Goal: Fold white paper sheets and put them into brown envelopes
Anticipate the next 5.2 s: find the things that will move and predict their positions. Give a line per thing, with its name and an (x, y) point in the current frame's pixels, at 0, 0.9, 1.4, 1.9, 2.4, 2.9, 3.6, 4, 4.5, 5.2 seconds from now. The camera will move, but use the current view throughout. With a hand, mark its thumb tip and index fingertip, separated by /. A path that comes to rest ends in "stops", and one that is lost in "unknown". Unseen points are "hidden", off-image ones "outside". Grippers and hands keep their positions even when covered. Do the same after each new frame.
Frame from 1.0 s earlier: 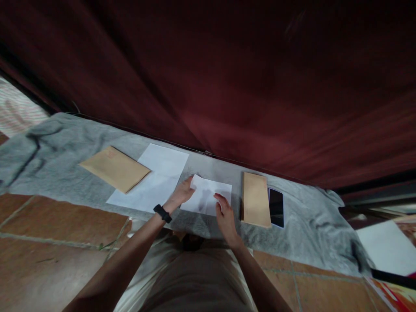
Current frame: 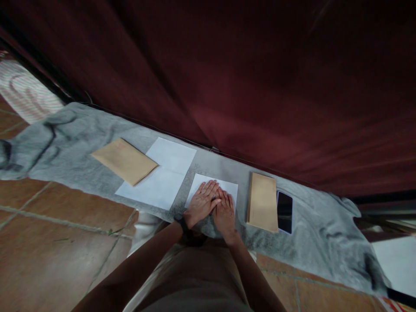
left hand: (219, 200)/(219, 186) (214, 198)/(217, 186) (214, 199)/(216, 186) (212, 198)/(216, 186) (205, 194)/(205, 180) (216, 205)/(221, 194) (211, 207)/(216, 194) (211, 207)/(216, 195) (211, 207)/(216, 195) (208, 206)/(211, 191)
right hand: (217, 205)/(214, 191) (218, 197)/(222, 186) (222, 201)/(228, 188) (215, 199)/(217, 187) (219, 200)/(222, 189) (219, 201)/(222, 189) (223, 208)/(230, 194) (232, 206)/(237, 196) (230, 208)/(232, 206) (238, 205)/(237, 202)

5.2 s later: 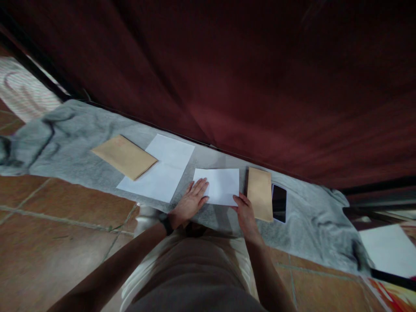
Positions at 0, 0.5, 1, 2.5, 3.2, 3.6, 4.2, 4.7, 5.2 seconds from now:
folded white paper sheet: (216, 186) (235, 173) (210, 192) (212, 190) (213, 187) (216, 182) stops
left hand: (207, 198)/(209, 184) (197, 188)/(198, 173) (187, 193)/(198, 186) (189, 200)/(201, 198) (194, 193)/(200, 189) (197, 185)/(199, 178) stops
right hand: (235, 196)/(234, 194) (241, 194)/(236, 187) (218, 217)/(207, 211) (229, 213)/(219, 201) (228, 205)/(222, 198) (228, 195)/(227, 193) (228, 194)/(231, 185) (224, 192)/(223, 183) (215, 189)/(216, 179)

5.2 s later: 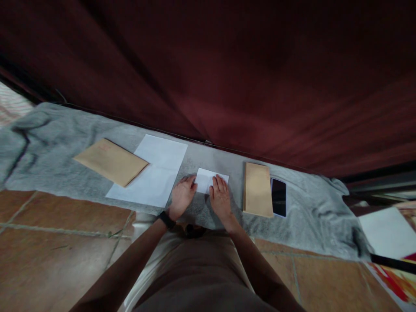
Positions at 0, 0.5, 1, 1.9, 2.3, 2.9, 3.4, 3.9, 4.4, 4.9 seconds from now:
folded white paper sheet: (211, 182) (212, 181) (211, 183) (212, 183) (215, 188) (219, 179) (210, 190) stops
left hand: (194, 184)/(195, 178) (212, 186)/(215, 175) (205, 186)/(209, 173) (199, 185)/(198, 174) (201, 187)/(202, 181) (201, 172)/(203, 173) (196, 183)/(202, 180) (199, 178)/(205, 174) (216, 195)/(215, 182) (211, 196)/(211, 182)
right hand: (212, 189)/(213, 178) (218, 183)/(216, 174) (209, 186)/(213, 174) (217, 192)/(225, 180) (206, 203)/(214, 185) (222, 187)/(218, 178) (229, 192)/(227, 186) (212, 191)/(211, 181) (210, 197)/(210, 183) (214, 196)/(216, 183)

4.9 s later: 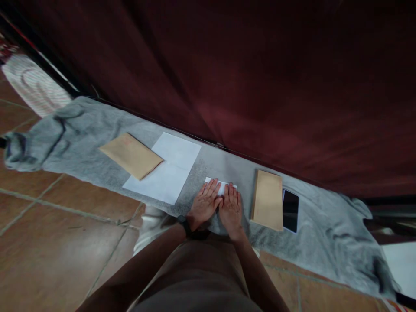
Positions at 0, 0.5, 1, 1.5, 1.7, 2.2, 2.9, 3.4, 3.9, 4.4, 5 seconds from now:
left hand: (219, 199)/(220, 185) (214, 197)/(213, 182) (212, 197)/(212, 183) (209, 200)/(213, 185) (219, 209)/(221, 194) (211, 209)/(217, 195) (151, 170)/(151, 166) stops
right hand: (223, 199)/(226, 186) (228, 201)/(235, 188) (218, 198)/(223, 186) (224, 201)/(228, 189) (224, 201)/(228, 189) (216, 200)/(216, 188) stops

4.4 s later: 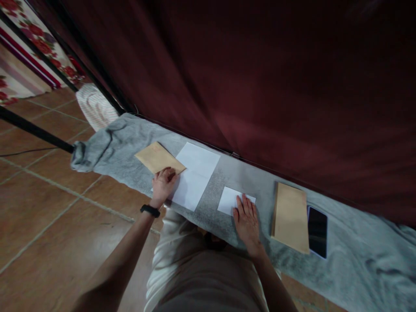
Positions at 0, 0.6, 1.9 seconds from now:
brown envelope: (160, 160) (160, 161) (199, 186)
left hand: (176, 175)/(174, 172) (175, 176)/(177, 172) (195, 205)/(207, 178)

